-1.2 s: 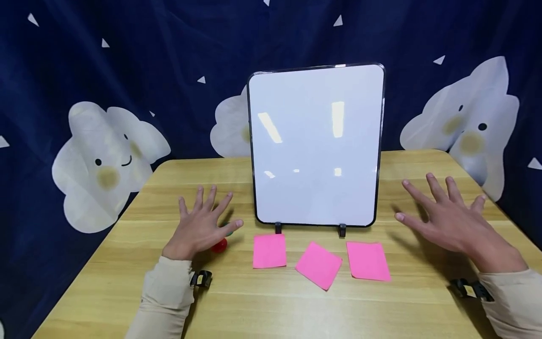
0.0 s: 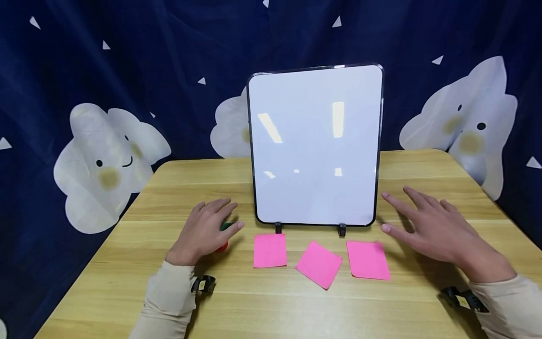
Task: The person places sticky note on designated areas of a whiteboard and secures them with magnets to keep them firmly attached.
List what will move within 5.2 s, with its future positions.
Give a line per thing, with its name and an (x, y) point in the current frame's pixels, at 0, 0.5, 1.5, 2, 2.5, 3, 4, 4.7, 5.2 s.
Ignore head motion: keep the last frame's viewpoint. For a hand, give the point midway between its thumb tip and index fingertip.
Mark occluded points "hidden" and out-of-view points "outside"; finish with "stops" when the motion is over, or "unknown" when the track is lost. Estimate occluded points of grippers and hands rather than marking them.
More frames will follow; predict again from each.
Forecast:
pink sticky note: (368, 260) (368, 260) (368, 260) (368, 260) (370, 254) (373, 250) (375, 250) (373, 248) (369, 246)
round red magnet: (222, 247) (222, 247) (222, 247) (222, 247) (221, 244) (220, 244) (219, 240) (218, 234) (218, 232)
left hand: (237, 215) (229, 218) (219, 226) (220, 234) (216, 242) (219, 247) (217, 246) (217, 237) (218, 234)
right hand: (385, 211) (380, 222) (368, 245) (373, 252) (375, 247) (379, 244) (385, 240) stops

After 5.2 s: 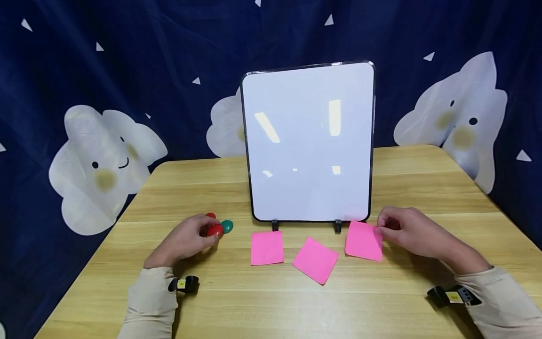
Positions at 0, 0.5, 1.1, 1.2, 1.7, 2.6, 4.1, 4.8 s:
pink sticky note: (364, 241) (362, 235) (362, 227) (361, 224) (363, 220) (360, 203) (353, 175) (353, 167)
round red magnet: (215, 231) (216, 227) (218, 224) (217, 224) (219, 224) (219, 223) (219, 220) (226, 212)
left hand: (216, 233) (217, 230) (217, 228) (217, 228) (220, 229) (220, 229) (220, 224) (226, 216)
right hand: (378, 232) (375, 228) (373, 220) (373, 220) (374, 215) (371, 196) (362, 165) (361, 155)

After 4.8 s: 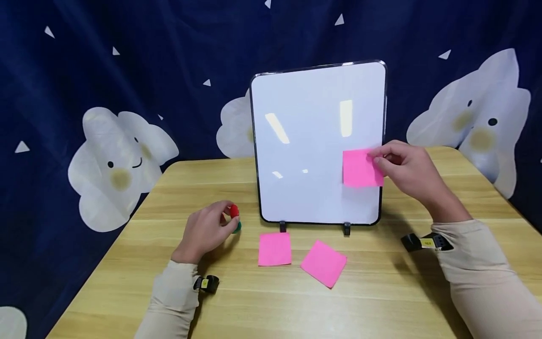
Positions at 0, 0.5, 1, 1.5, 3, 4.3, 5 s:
pink sticky note: (362, 169) (365, 159) (362, 154) (362, 150) (362, 149) (364, 150) (368, 150)
round red magnet: (234, 212) (247, 202) (260, 194) (274, 188) (327, 159) (356, 138) (362, 132)
left hand: (234, 216) (248, 207) (259, 198) (274, 193) (328, 162) (354, 139) (362, 133)
right hand: (371, 157) (376, 148) (372, 143) (371, 142) (373, 140) stops

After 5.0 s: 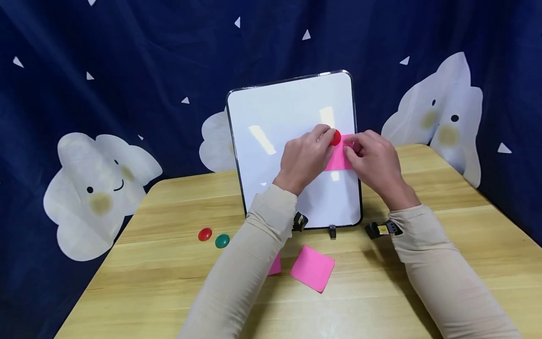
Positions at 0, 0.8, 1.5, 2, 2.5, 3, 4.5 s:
left hand: (333, 139) (335, 139) (322, 146) (301, 167) (284, 187) (283, 199) (227, 215)
right hand: (347, 144) (347, 143) (349, 143) (344, 149) (337, 158) (328, 185) (295, 244)

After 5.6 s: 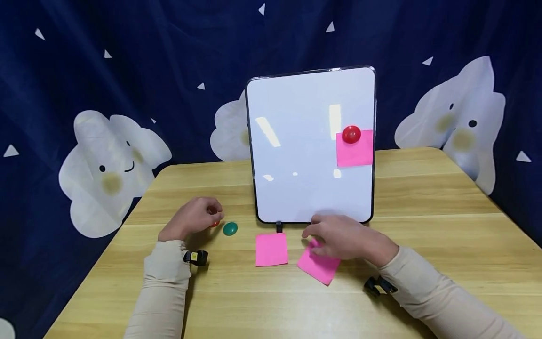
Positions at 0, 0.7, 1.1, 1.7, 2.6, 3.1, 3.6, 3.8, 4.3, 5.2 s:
pink sticky note: (319, 263) (320, 263) (321, 261) (317, 258) (317, 257) (317, 258) (311, 251) (309, 248) (308, 244) (310, 241)
round green magnet: (230, 229) (230, 229) (232, 228) (235, 222) (237, 221) stops
left hand: (220, 217) (223, 223) (224, 224) (226, 219) (232, 218) (236, 224) (235, 223) stops
right hand: (306, 250) (311, 254) (312, 251) (312, 248) (315, 248) (315, 247) (312, 242) (310, 238) stops

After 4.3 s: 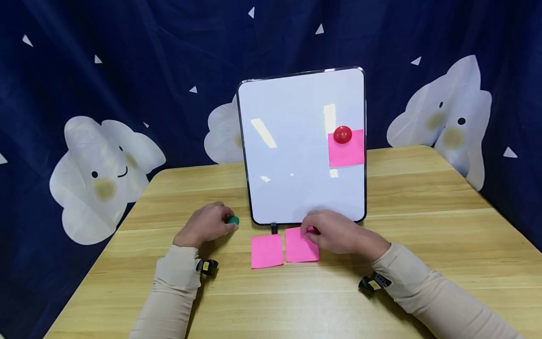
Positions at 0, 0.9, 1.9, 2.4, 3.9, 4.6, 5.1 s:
pink sticky note: (302, 244) (305, 241) (304, 238) (303, 236) (301, 227) (301, 219) (302, 216)
round green magnet: (233, 221) (233, 219) (237, 212) (237, 206) (239, 203) (241, 200) (244, 199)
left hand: (233, 224) (233, 222) (236, 216) (237, 211) (238, 207) (240, 204) (243, 203)
right hand: (304, 237) (304, 235) (302, 231) (301, 229) (303, 221) (305, 213) (305, 211)

